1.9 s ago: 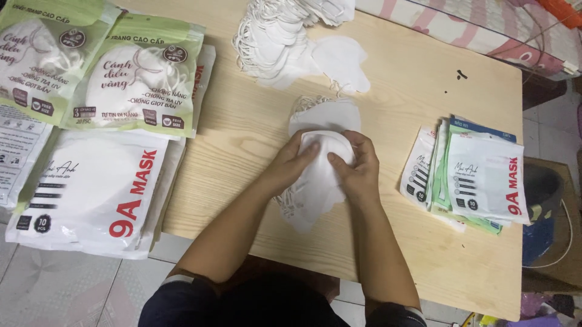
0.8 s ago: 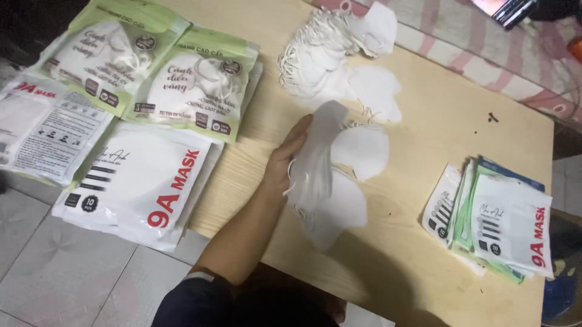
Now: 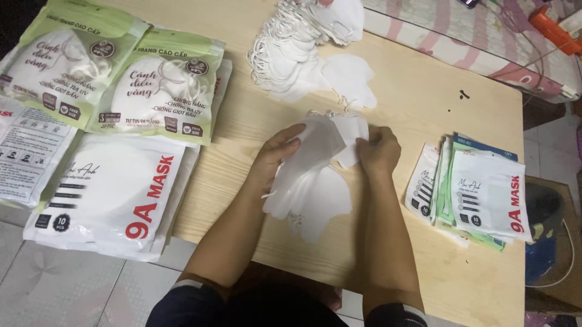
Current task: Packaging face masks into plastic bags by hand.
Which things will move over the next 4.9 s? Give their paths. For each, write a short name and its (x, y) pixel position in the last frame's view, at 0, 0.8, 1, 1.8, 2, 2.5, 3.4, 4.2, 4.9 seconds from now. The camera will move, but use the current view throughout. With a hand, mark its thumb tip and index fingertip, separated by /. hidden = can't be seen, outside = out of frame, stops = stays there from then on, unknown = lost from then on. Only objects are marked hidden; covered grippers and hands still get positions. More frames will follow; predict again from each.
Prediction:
stack of white face masks: (303, 163) (310, 163) (310, 163) (312, 164) (312, 163) (314, 165) (326, 182) (325, 187) (323, 187)
left hand: (297, 143)/(299, 126) (301, 146)/(304, 130) (301, 147)/(305, 131) (304, 149)/(309, 133) (303, 148)/(307, 133) (305, 148)/(309, 133) (326, 149)/(335, 156) (326, 158)/(329, 163) (319, 155)/(325, 163)
right hand: (356, 141)/(373, 133) (376, 133)/(383, 132) (376, 136)/(383, 127) (354, 140)/(371, 132) (354, 140)/(369, 132) (361, 142)/(370, 135) (344, 174)/(360, 134) (349, 149)/(379, 135) (400, 160)/(411, 140)

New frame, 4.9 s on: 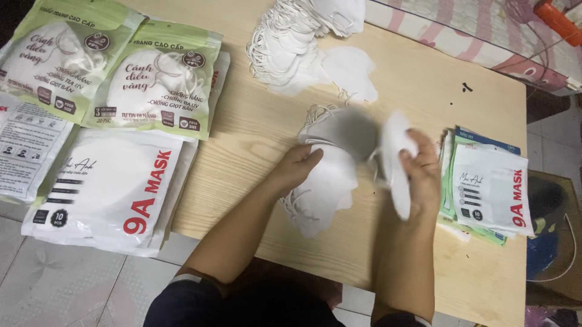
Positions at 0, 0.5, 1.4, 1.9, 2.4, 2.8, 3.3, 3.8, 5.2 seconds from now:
left hand: (318, 150)/(325, 158) (321, 142)/(335, 153) (327, 159)/(331, 166) (326, 157)/(333, 156) (327, 157)/(329, 153) (314, 140)/(327, 140) (309, 133)/(323, 140) (316, 139)/(330, 153) (325, 149)/(330, 147)
right hand: (400, 153)/(411, 133) (347, 173)/(347, 154) (350, 142)/(367, 131) (367, 136)/(366, 126) (347, 137)/(374, 122) (392, 119)/(396, 117) (380, 148)/(390, 139) (352, 158)/(357, 155) (353, 141)/(343, 127)

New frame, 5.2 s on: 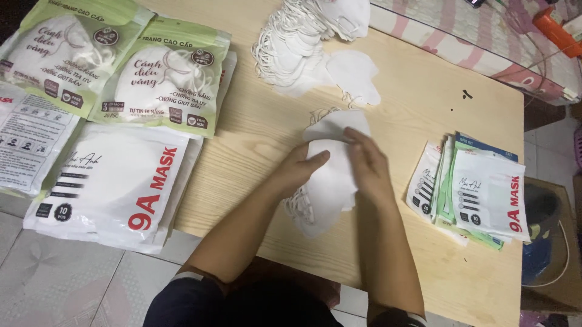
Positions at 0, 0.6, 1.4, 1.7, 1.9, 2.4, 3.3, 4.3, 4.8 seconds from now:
stack of white face masks: (326, 179) (298, 137) (321, 186) (313, 191) (313, 195) (315, 196) (325, 190) (310, 163) (317, 179)
small stack of white face masks: (338, 124) (344, 132) (387, 178) (350, 187) (347, 192) (376, 188) hidden (370, 148) (369, 145)
left hand: (330, 149)/(335, 148) (288, 118)/(290, 110) (325, 148)/(334, 141) (327, 143)/(343, 148) (330, 146)/(342, 154) (328, 145)/(335, 155) (330, 159)/(335, 155) (301, 140)/(303, 126) (315, 155)/(326, 148)
right hand: (358, 142)/(348, 129) (349, 140)/(370, 129) (408, 161)/(426, 152) (365, 170)/(370, 166) (359, 176)/(362, 171) (402, 174)/(408, 163) (355, 168)/(360, 170) (369, 145)/(398, 134) (372, 153)/(394, 144)

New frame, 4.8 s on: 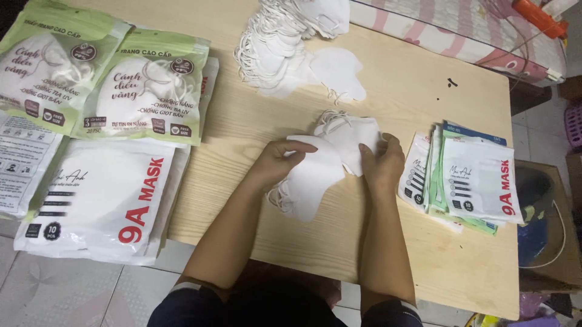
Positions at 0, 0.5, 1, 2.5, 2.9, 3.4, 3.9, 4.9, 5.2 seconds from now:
stack of white face masks: (307, 177) (310, 182) (303, 184) (312, 185) (310, 183) (314, 183) stops
small stack of white face masks: (350, 139) (373, 140) stops
left hand: (304, 153)/(314, 145) (309, 159)/(317, 152) (310, 140)/(318, 149) (314, 151)/(316, 157) (310, 150)/(313, 155) (313, 147)/(319, 155) (313, 151)/(316, 156) (311, 141)/(319, 154) (317, 149)/(318, 152)
right hand: (362, 147)/(383, 136) (367, 150)/(377, 146) (358, 158)/(366, 153) (366, 153)/(379, 150) (415, 143)/(419, 147) (328, 163)/(335, 159) (359, 153)/(387, 142) (336, 160)/(338, 160) (368, 146)/(368, 144)

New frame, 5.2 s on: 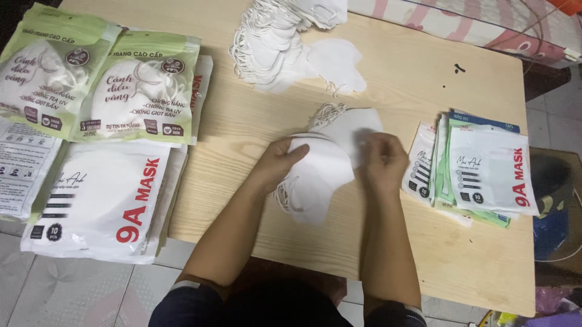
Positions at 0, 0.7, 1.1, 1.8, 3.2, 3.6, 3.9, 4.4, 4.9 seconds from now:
stack of white face masks: (316, 179) (314, 182) (304, 186) (313, 176) (314, 182) (312, 184) (312, 185) (305, 188) (312, 181)
left hand: (313, 143)/(316, 146) (313, 147)/(316, 150) (307, 141)/(314, 146) (301, 131)/(313, 140) (310, 161)/(320, 158) (309, 161)/(319, 156) (309, 163)/(319, 157) (314, 156)/(317, 153) (308, 150)/(311, 154)
right hand: (367, 138)/(367, 135) (393, 136)/(400, 134) (369, 141)/(376, 131) (335, 149)/(338, 143) (355, 147)/(380, 133) (355, 145)/(388, 127) (354, 149)/(378, 135) (369, 144)/(377, 139) (358, 142)/(369, 138)

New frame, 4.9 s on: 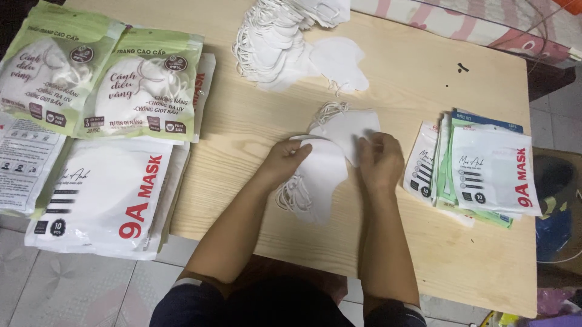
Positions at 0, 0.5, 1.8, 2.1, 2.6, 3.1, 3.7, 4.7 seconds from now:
stack of white face masks: (314, 179) (317, 174) (306, 181) (307, 181) (304, 183) (320, 175) (309, 154) (316, 169)
white face mask: hidden (361, 129) (328, 167) (327, 167) (331, 170) hidden hidden hidden
white face mask: hidden hidden hidden hidden hidden hidden (361, 131) (399, 129)
left hand: (310, 147)/(313, 152) (312, 139)/(319, 134) (303, 135)/(316, 141) (310, 140)/(320, 141) (306, 136)/(317, 135) (312, 145)/(324, 142) (287, 128)/(297, 123) (303, 138)/(312, 133)
right hand: (361, 140)/(371, 136) (360, 149)/(385, 128) (349, 146)/(352, 143) (349, 149)/(352, 144) (362, 143)/(364, 139) (342, 148)/(342, 143) (357, 146)/(385, 132) (427, 136)/(432, 134)

